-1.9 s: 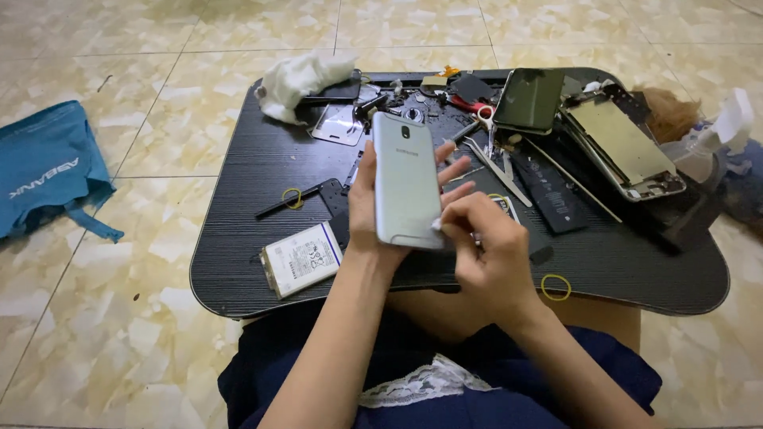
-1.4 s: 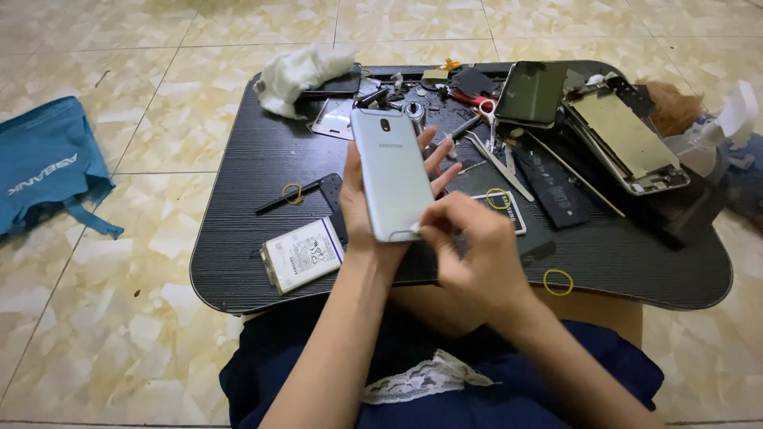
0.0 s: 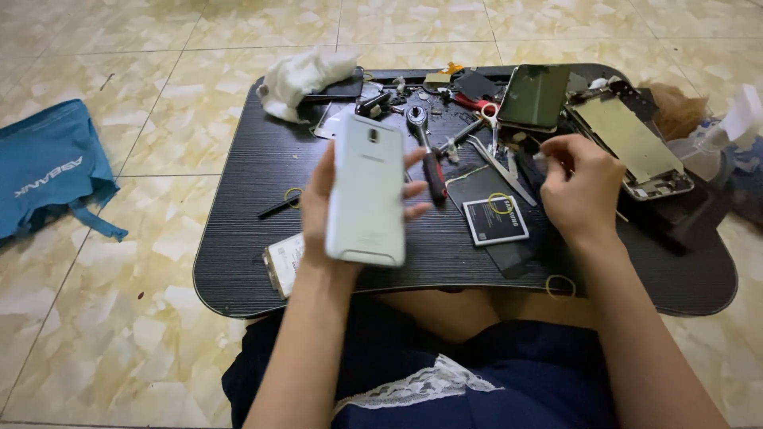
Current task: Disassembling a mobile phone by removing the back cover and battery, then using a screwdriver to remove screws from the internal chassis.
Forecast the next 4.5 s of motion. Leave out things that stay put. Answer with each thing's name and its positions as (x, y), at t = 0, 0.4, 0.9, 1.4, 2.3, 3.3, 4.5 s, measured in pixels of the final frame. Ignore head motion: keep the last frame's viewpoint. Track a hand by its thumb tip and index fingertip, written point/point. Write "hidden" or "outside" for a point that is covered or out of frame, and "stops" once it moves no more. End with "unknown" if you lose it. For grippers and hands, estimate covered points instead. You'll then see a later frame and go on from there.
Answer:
silver-blue Samsung phone back housing: (367, 191) (261, 199) (220, 219) (233, 214) (330, 209) (359, 172) (321, 147)
small white cotton wad: (540, 156) (544, 173) stops
left hand: (333, 142)/(391, 119) (201, 164)/(255, 133) (157, 189)/(209, 153) (185, 176)/(231, 154) (296, 167)/(349, 146) (330, 117)/(394, 128) (284, 105)/(334, 110)
right hand: (556, 161)/(544, 149) (559, 167)/(549, 163) (566, 219)/(546, 217) (524, 199)/(543, 226) (558, 175)/(547, 192) (573, 174)/(569, 167) (453, 108)/(453, 106)

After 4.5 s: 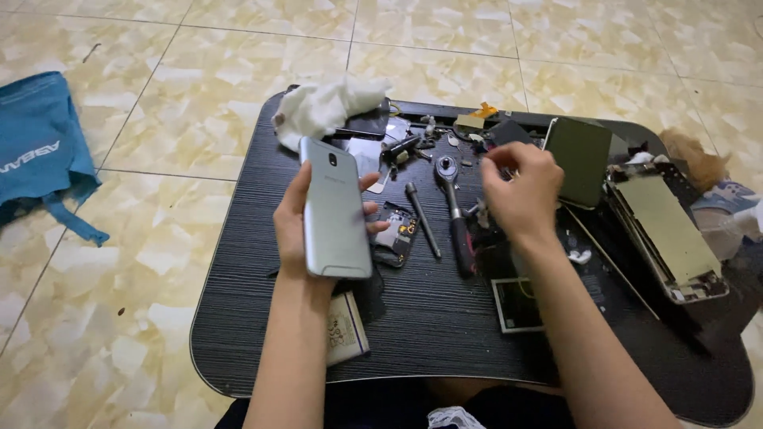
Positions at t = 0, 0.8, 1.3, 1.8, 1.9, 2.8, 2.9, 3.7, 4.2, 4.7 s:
silver-blue Samsung phone back housing: (335, 209) (335, 207) (334, 209) (333, 209) (334, 210) (348, 223) (341, 227) (301, 238) (239, 232) (234, 229)
left hand: (296, 160)/(353, 162) (295, 159)/(351, 154) (293, 161)/(350, 155) (292, 163)/(348, 155) (293, 162)/(347, 155) (310, 172)/(370, 172) (316, 186)/(353, 164) (267, 196)/(313, 172) (193, 194)/(241, 163) (184, 189)/(239, 161)
right hand: (484, 165)/(485, 163) (433, 158)/(434, 156) (440, 155)/(445, 158) (435, 159)/(440, 161) (431, 160)/(436, 162) (496, 236)/(496, 244) (554, 242)/(554, 242) (531, 291)/(535, 288) (543, 250)/(546, 253) (408, 326)/(411, 268)

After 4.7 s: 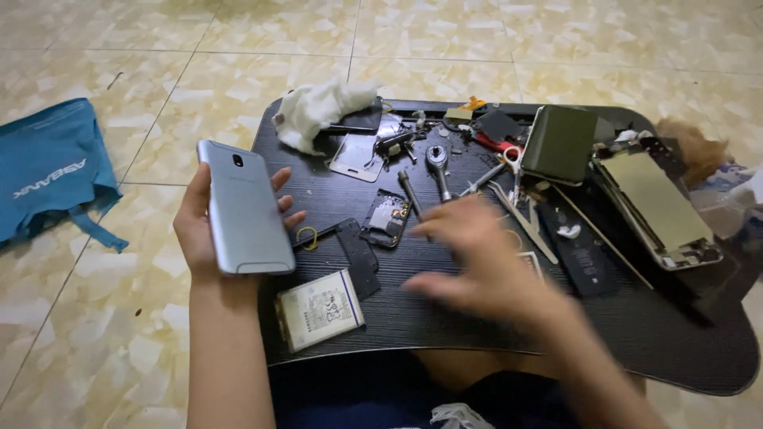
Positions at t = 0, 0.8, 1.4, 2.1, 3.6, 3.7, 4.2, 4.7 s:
silver-blue Samsung phone back housing: (247, 209) (257, 214) (273, 214) (274, 213) (257, 213) (249, 217) (222, 226) (243, 221)
white phone battery: (320, 309) (378, 233) (440, 207) (480, 226) (527, 268) (526, 263) (366, 167) (317, 164)
black Samsung battery with silver edge: (531, 267) (531, 267) (531, 267) (531, 267) (529, 284) (529, 282) (361, 179) hidden
left hand: (203, 169)/(250, 150) (214, 175)/(260, 155) (233, 174)/(274, 153) (236, 173)/(276, 151) (215, 173)/(258, 154) (206, 179)/(247, 158) (171, 193)/(217, 172) (190, 180)/(242, 171)
right hand: (407, 290)/(408, 238) (390, 239)/(397, 231) (456, 223)/(455, 230) (501, 195)/(504, 184) (525, 307)/(537, 262) (523, 292)/(543, 262) (387, 161)/(386, 158) (358, 153)/(352, 145)

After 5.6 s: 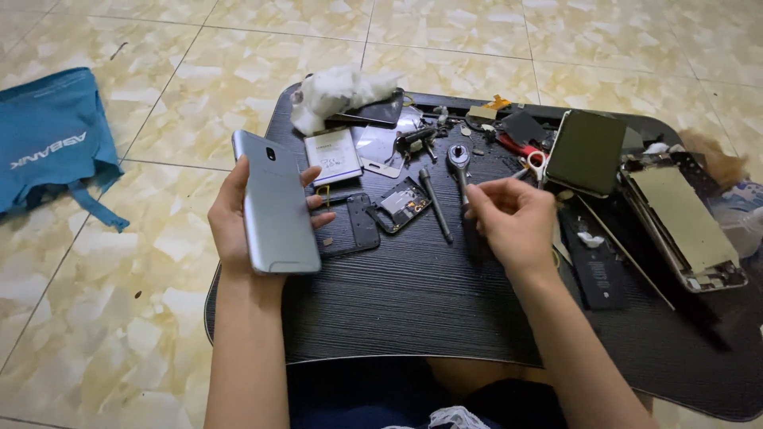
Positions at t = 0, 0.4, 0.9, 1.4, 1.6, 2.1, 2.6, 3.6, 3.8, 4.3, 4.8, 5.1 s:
silver-blue Samsung phone back housing: (278, 205) (301, 201) (322, 199) (328, 205) (326, 207) (332, 204) (337, 200) (323, 195) (316, 194) (395, 227) (380, 231) (376, 231)
black glossy smartphone: (585, 151) (585, 151) (585, 151) (585, 151) (585, 151) (585, 151) (585, 151) (575, 138) stops
left hand: (231, 154)/(280, 148) (253, 150)/(299, 146) (280, 153)/(314, 138) (283, 156)/(319, 140) (281, 157)/(317, 141) (283, 154)/(319, 140) (287, 150)/(322, 136) (279, 150)/(315, 136) (274, 151)/(308, 134) (415, 244)/(371, 172) (393, 245)/(352, 178) (386, 248)/(354, 184)
right hand: (470, 189)/(474, 191) (576, 193)/(566, 202) (602, 190)/(593, 194) (463, 233)/(459, 239) (478, 235)/(472, 242) (536, 255)/(533, 206) (603, 183)/(593, 188) (542, 184)/(562, 140) (544, 179)/(558, 145) (556, 181)/(557, 148) (559, 181)/(559, 148) (565, 180)/(565, 147)

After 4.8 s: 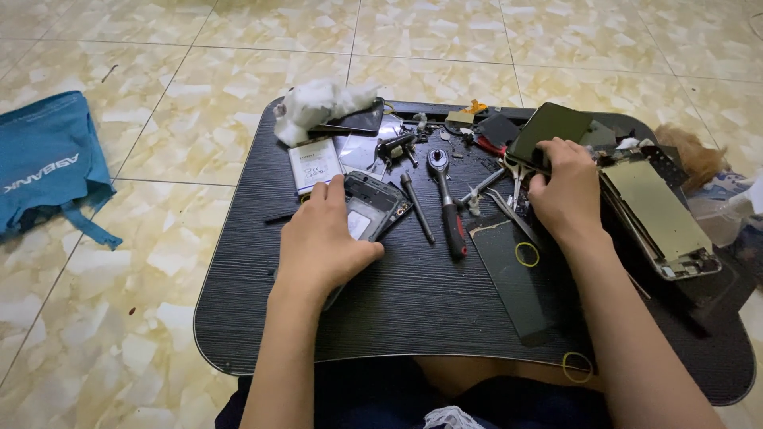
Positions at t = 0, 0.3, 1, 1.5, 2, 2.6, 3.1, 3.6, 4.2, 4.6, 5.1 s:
silver-blue Samsung phone back housing: (358, 232) (354, 233) (359, 230) (370, 211) stops
black glossy smartphone: (548, 135) (551, 134) (571, 126) (480, 141) (435, 172) (391, 162) (389, 166) (371, 164) (402, 154) (390, 155) (405, 149)
opened phone with gold backing plate: (657, 212) (657, 212) (657, 212) (657, 212) (657, 212) (657, 212) (657, 212) (657, 212) (657, 212) (657, 212) (646, 187)
small red-and-white scissors: (516, 174) (516, 174) (516, 174) (516, 174) (516, 174) (516, 174) (504, 162) (493, 155) stops
left hand: (379, 247)/(336, 183) (372, 250)/(338, 189) (396, 246)/(344, 191) (391, 193)/(360, 159) (422, 178)/(424, 187) (377, 175)/(382, 179) (374, 174)/(380, 177) (357, 175)/(364, 179) (384, 165)/(387, 169) (372, 171)/(381, 172) (386, 167)/(397, 168)
right hand: (541, 176)/(540, 144) (547, 175)/(545, 143) (572, 159)/(562, 123) (503, 176)/(478, 154) (461, 213)/(433, 200) (490, 200)/(521, 177) (464, 216)/(480, 189) (462, 232)/(470, 198) (481, 255)/(523, 209) (568, 206)/(634, 172) (602, 203)/(678, 173)

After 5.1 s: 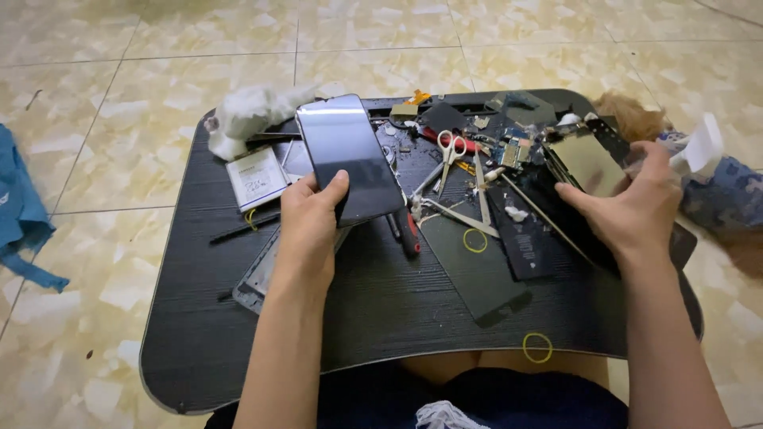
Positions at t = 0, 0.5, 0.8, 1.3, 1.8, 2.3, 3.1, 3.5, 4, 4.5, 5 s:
black glossy smartphone: (349, 158) (353, 128) (348, 123) (335, 128) (345, 112) (339, 114) (329, 118) (315, 119) (288, 130) (408, 131) (511, 131)
opened phone with gold backing plate: (596, 173) (619, 152) (591, 163) (595, 158) (613, 169) stops
blue circuit board: (511, 151) (511, 151) (511, 151) (511, 151) (517, 142) (536, 135) (529, 130) (524, 133) (525, 140) hidden hidden
silver precision screwdriver: (428, 181) (428, 181) (428, 181) (428, 181) (428, 181) (428, 181) (428, 181) (428, 181) (429, 182) (552, 109) (604, 155)
left hand: (340, 176)/(353, 175) (344, 144)/(359, 144) (340, 139)/(354, 139) (327, 145)/(339, 144) (337, 130)/(349, 130) (333, 132)/(344, 132) (322, 134)/(334, 135) (311, 140)/(317, 132) (283, 146)/(284, 142) (402, 146)/(400, 143) (500, 133)/(486, 132)
right hand: (566, 186)/(635, 148) (595, 187)/(671, 142) (570, 203)/(632, 149) (572, 151)/(604, 128) (512, 174)/(514, 116) (547, 121)/(566, 69) (515, 156)/(521, 112) (490, 146)/(520, 103) (441, 184)/(433, 180) (540, 115)/(542, 119) (594, 161)/(595, 157)

